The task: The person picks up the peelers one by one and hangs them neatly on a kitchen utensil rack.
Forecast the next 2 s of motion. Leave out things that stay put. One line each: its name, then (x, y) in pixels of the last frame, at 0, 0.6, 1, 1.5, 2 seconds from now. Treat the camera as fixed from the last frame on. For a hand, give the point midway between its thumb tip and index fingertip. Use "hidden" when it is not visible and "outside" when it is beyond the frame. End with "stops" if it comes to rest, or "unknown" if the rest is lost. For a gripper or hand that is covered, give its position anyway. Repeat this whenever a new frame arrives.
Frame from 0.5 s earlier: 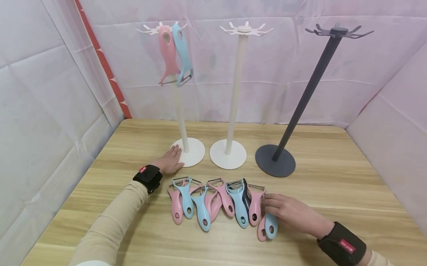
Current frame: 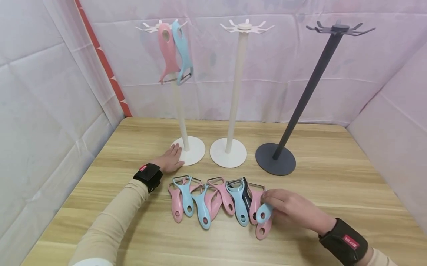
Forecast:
light blue peeler: (266, 211) (257, 187) (256, 175) (246, 138) (225, 100)
right hand: (273, 209) (268, 192) (265, 178) (254, 141) (232, 103)

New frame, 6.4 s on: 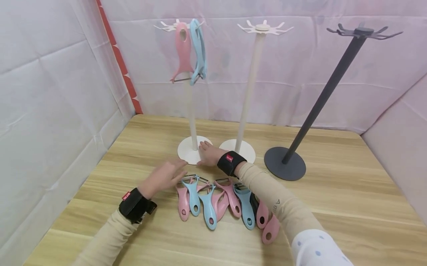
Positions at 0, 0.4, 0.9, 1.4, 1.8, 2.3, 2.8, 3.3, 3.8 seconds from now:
light blue peeler: (193, 195) (193, 195) (193, 195) (196, 199) (198, 195) (201, 176) (190, 144) (164, 90) (162, 53)
left hand: (193, 169) (199, 177) (202, 191) (202, 196) (203, 192) (205, 179) (194, 146) (173, 93) (170, 54)

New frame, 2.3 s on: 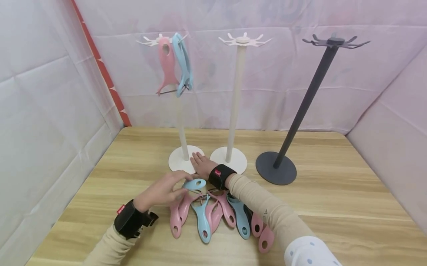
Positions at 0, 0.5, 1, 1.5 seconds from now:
light blue peeler: (191, 185) (178, 154) (149, 103) (145, 67)
left hand: (196, 188) (182, 156) (158, 104) (153, 67)

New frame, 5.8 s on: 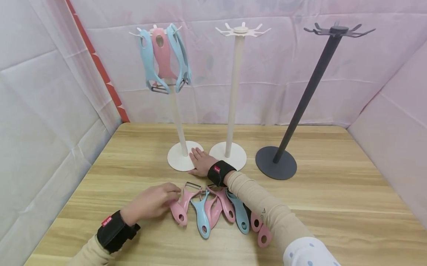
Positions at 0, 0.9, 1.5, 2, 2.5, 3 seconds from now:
pink peeler: (176, 209) (176, 186) (158, 151) (133, 114) (125, 75) (128, 58)
left hand: (180, 204) (180, 191) (163, 155) (143, 116) (133, 79) (136, 60)

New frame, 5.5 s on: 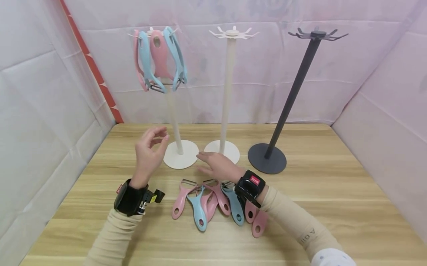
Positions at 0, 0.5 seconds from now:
left hand: (172, 133) (195, 141)
right hand: (203, 164) (228, 160)

